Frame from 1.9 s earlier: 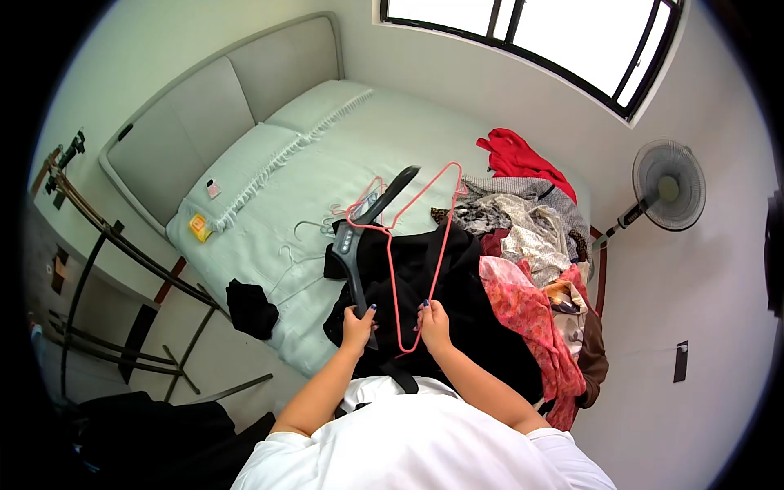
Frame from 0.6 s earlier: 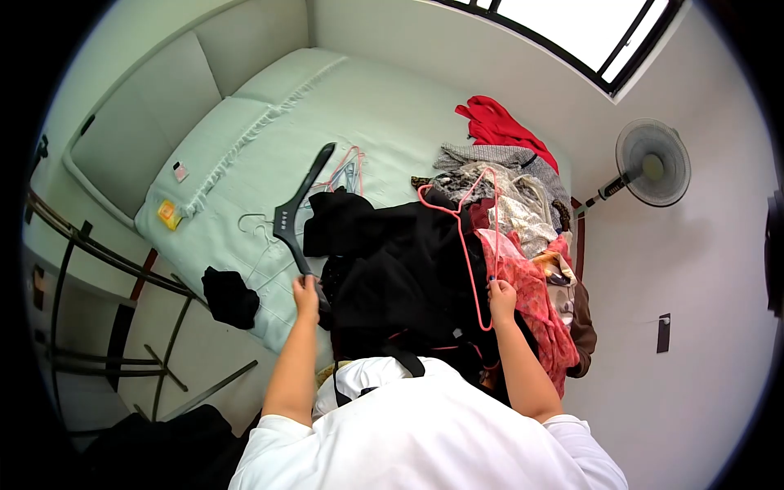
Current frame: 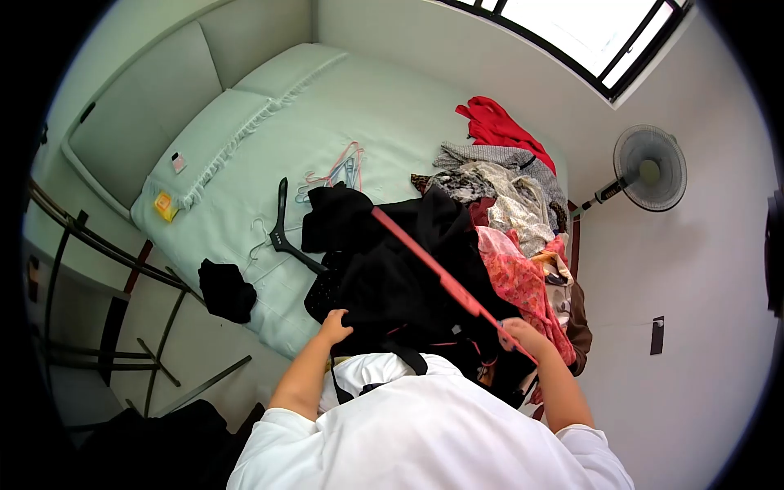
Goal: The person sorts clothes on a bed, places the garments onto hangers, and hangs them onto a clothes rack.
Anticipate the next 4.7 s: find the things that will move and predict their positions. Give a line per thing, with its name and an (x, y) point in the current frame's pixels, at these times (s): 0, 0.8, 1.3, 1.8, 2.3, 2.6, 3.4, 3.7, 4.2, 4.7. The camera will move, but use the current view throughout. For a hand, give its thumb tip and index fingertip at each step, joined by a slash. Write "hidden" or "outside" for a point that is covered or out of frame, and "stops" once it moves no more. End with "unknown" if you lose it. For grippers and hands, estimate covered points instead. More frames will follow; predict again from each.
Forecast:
pink wire hanger: (456, 289) (421, 342) (395, 335) (401, 324) (388, 350) (388, 345) (381, 339) (377, 342) (362, 338) (365, 331)
black shorts: (392, 282) (402, 276) (412, 280) (465, 288) (452, 284) (467, 283) (458, 279) (449, 285) (413, 282) (406, 272)
left hand: (350, 327)/(344, 311) (360, 306)/(358, 294) (360, 313)/(361, 296) (358, 288)/(354, 280) (348, 316)/(350, 302) (352, 303)/(353, 293) (348, 304)/(344, 300) (341, 321)/(335, 316) (320, 331)/(307, 315) (321, 306)/(317, 297)
right hand: (501, 325)/(506, 337) (475, 348)/(486, 358) (451, 334)/(456, 348) (422, 342)/(434, 312) (456, 327)/(455, 313) (457, 338)/(458, 321) (413, 345)/(424, 328) (429, 361)/(427, 353) (423, 347)/(421, 344) (424, 346)/(421, 344)

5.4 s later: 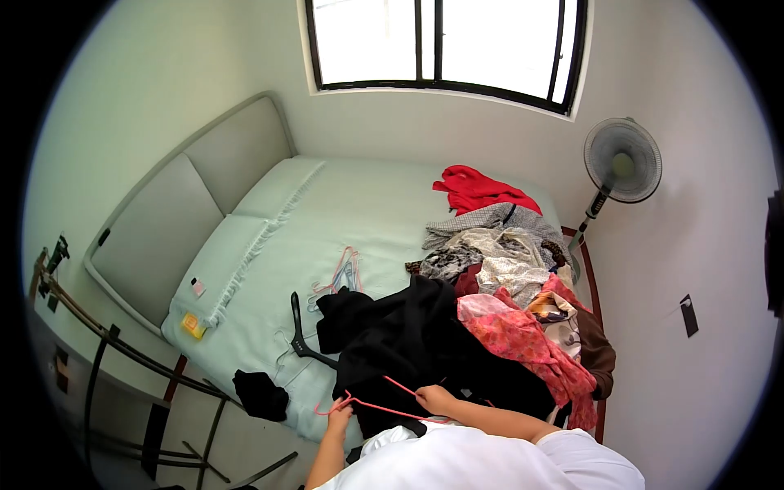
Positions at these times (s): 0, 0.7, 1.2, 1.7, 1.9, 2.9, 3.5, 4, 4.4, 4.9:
pink wire hanger: (374, 402) (364, 388) (366, 393) (369, 394) (367, 396) (370, 404) (362, 403) (381, 390) (383, 391) (373, 387)
black shorts: (392, 358) (392, 355) (393, 356) (393, 359) (389, 356) (387, 360) (379, 363) (379, 365) (384, 362) (374, 361)
left hand: (353, 408)/(348, 399) (417, 401)/(411, 397) (412, 402)/(411, 399) (415, 406)/(413, 404) (413, 406)/(411, 404) (407, 395)/(409, 390) (396, 389)/(394, 386) (370, 404)/(357, 394) (356, 409)/(353, 411) (357, 404)/(350, 412)
right hand: (415, 397)/(416, 396) (395, 388)/(396, 391) (412, 384)/(408, 385) (414, 405)/(419, 391) (416, 391)/(422, 384) (417, 385)/(416, 369) (405, 394)/(403, 378) (425, 387)/(423, 374) (438, 387)/(437, 372) (443, 376)/(442, 364)

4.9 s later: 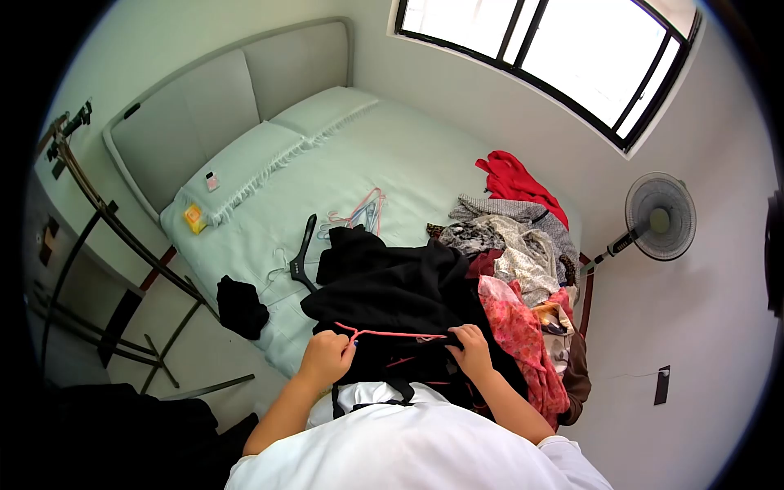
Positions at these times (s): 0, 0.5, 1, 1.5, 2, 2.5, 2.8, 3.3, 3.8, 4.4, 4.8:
pink wire hanger: (377, 333) (398, 344) (403, 343) (365, 347) (359, 340) (376, 392) (330, 420) outside hidden hidden hidden
black shorts: (386, 306) (400, 316) (397, 309) (376, 315) (375, 315) (358, 373) (322, 462) outside hidden hidden hidden
left hand: (355, 347)/(344, 353) (373, 358)/(361, 362) (391, 365)/(378, 367) (413, 368)/(398, 371) (416, 363)/(405, 359) (294, 428)/(258, 411) (288, 478)/(238, 471) outside unknown
right hand: (447, 345)/(451, 333) (458, 339)/(478, 334) (462, 340)/(468, 340) (421, 350)/(425, 348) (422, 348)/(432, 347) (408, 382)/(426, 380) (382, 400)/(409, 396) unknown

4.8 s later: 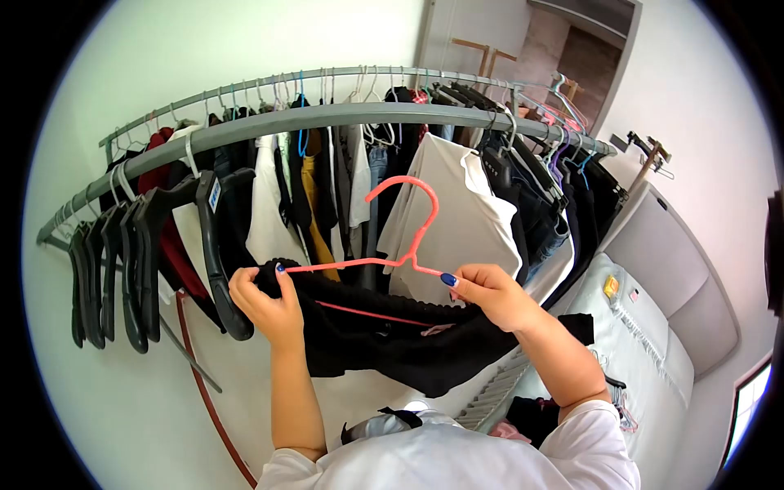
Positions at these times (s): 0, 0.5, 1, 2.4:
pink wire hanger: (394, 284) (407, 269) (431, 190) (467, 178)
black shorts: (404, 345) (428, 346) (430, 290) (473, 277)
left hand: (278, 270)/(259, 270) (338, 242)/(331, 249) (393, 238)/(376, 224) (478, 229)/(465, 194)
right hand: (449, 279)/(452, 299) (450, 280)/(452, 300) (452, 217)/(448, 234) (461, 309)/(476, 276)

